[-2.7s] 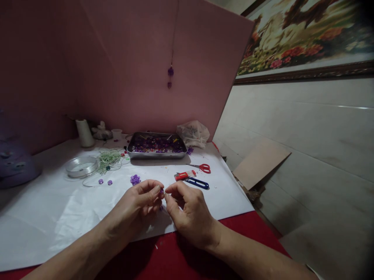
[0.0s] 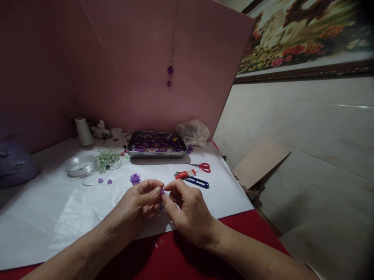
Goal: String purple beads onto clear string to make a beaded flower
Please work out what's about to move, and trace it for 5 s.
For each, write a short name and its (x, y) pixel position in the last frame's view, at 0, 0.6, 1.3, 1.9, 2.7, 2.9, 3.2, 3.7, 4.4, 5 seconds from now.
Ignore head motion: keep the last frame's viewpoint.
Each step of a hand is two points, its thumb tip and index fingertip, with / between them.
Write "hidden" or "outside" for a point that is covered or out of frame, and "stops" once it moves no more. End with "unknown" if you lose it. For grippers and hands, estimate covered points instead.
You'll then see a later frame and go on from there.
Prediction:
clear string with purple beads: (162, 193) (164, 191) (162, 196) (164, 191) (164, 191) (164, 191) (163, 191) (164, 191) (164, 193) (160, 208)
left hand: (165, 188)/(163, 187) (163, 187)/(162, 190) (166, 188)/(162, 194) (166, 191)/(164, 188) (167, 191)/(164, 188) (167, 192)/(164, 189) (167, 191)/(163, 188) (168, 192)/(163, 189) (165, 187)/(163, 196) (160, 185)/(160, 192)

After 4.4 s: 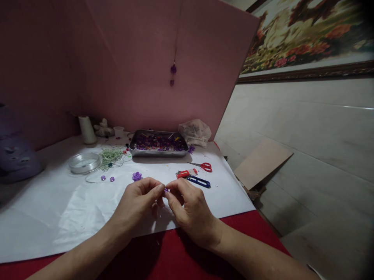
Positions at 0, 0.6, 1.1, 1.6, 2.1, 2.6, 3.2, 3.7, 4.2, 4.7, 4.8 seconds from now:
clear string with purple beads: (166, 191) (162, 205) (167, 194) (162, 181) (168, 190) (160, 186) (159, 187) (156, 186) (157, 189) (149, 185) (150, 185)
left hand: (168, 185)/(165, 194) (162, 183)/(162, 190) (169, 186)/(171, 189) (161, 178)/(162, 177) (174, 193)/(177, 194) (163, 184)/(166, 183) (161, 185)/(164, 181) (160, 175)/(166, 180) (162, 185)/(162, 179) (157, 179)/(155, 171) (155, 176)/(152, 168)
right hand: (170, 193)/(166, 194) (167, 196)/(163, 187) (169, 187)/(169, 191) (194, 159)/(196, 162) (182, 170)/(182, 173) (214, 146)/(219, 147) (211, 147)/(215, 150) (210, 149)/(213, 152) (202, 154)/(202, 155) (143, 143)/(153, 161) (150, 175)/(159, 192)

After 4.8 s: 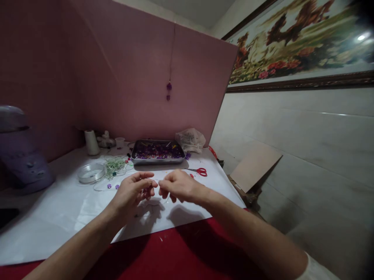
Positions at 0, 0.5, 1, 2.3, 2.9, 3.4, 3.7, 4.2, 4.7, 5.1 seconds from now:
clear string with purple beads: (153, 189) (158, 193) (155, 198) (161, 197) (164, 195) (165, 193) (163, 190) stops
left hand: (157, 182)/(154, 175) (163, 186)/(161, 180) (163, 188)/(159, 182) (165, 191)/(163, 182) (168, 196)/(168, 193) (168, 189)/(166, 192) (167, 188)/(164, 191) (164, 191)/(165, 195) (165, 190)/(164, 194) (165, 188)/(162, 192)
right hand: (153, 181)/(161, 194) (161, 182)/(163, 187) (164, 188)/(164, 193) (162, 190)/(162, 194) (168, 184)/(169, 187) (169, 182)/(168, 183) (167, 186)/(165, 187) (165, 190)/(168, 194) (164, 191)/(166, 193) (164, 190)/(165, 193)

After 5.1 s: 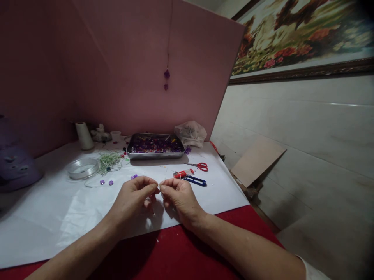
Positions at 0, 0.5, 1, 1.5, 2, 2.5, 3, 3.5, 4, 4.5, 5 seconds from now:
clear string with purple beads: (158, 187) (158, 188) (158, 188) (160, 188) (160, 189) (160, 190) (162, 187) (153, 182) (146, 182) (148, 186) (150, 181)
left hand: (161, 184)/(158, 189) (160, 186)/(157, 190) (161, 184)/(158, 189) (164, 183)/(161, 190) (164, 183)/(160, 190) (164, 183)/(160, 192) (164, 183)/(161, 191) (155, 179)/(151, 185) (146, 174)/(142, 178) (145, 172)/(145, 176) (153, 181)/(147, 192)
right hand: (160, 187)/(161, 189) (160, 188)/(160, 190) (158, 185)/(161, 190) (161, 181)/(163, 190) (165, 182)/(165, 186) (162, 179)/(163, 192) (167, 174)/(164, 186) (177, 163)/(175, 171) (198, 153)/(192, 161) (187, 160)/(193, 172) (167, 106)/(162, 119)

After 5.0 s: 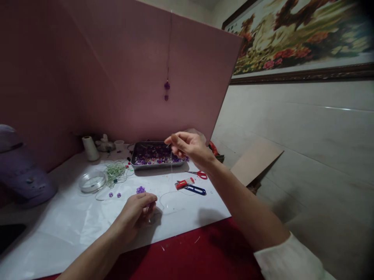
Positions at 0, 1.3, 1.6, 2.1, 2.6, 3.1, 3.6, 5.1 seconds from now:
clear string with purple beads: (158, 201) (164, 202) (165, 203) (166, 204) (166, 206) (167, 200) (168, 202) (158, 197)
left hand: (159, 195)/(154, 207) (168, 197)/(164, 207) (168, 199)/(166, 207) (169, 202)/(170, 197) (169, 200)/(166, 206) (169, 199)/(165, 206) (170, 200)/(167, 205) (160, 190)/(157, 198)
right hand: (171, 135)/(166, 144) (167, 199)/(164, 204) (168, 199)/(165, 193) (168, 202)/(167, 181) (169, 200)/(167, 189) (171, 202)/(163, 194) (172, 190)/(170, 194) (191, 191)/(176, 207)

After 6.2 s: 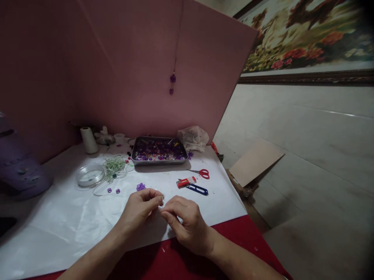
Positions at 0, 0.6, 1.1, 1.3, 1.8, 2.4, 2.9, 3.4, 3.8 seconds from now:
left hand: (166, 196)/(162, 201) (171, 198)/(168, 206) (170, 198)/(169, 205) (168, 204)/(169, 210) (169, 198)/(165, 205) (170, 197)/(167, 206) (168, 192)/(166, 200) (161, 188)/(159, 194) (162, 186)/(161, 195)
right hand: (165, 215)/(160, 220) (172, 202)/(164, 192) (172, 198)/(167, 206) (171, 200)/(168, 207) (181, 185)/(179, 191) (194, 151)/(193, 155) (177, 162)/(177, 162) (160, 204)/(164, 213) (159, 214)/(165, 224)

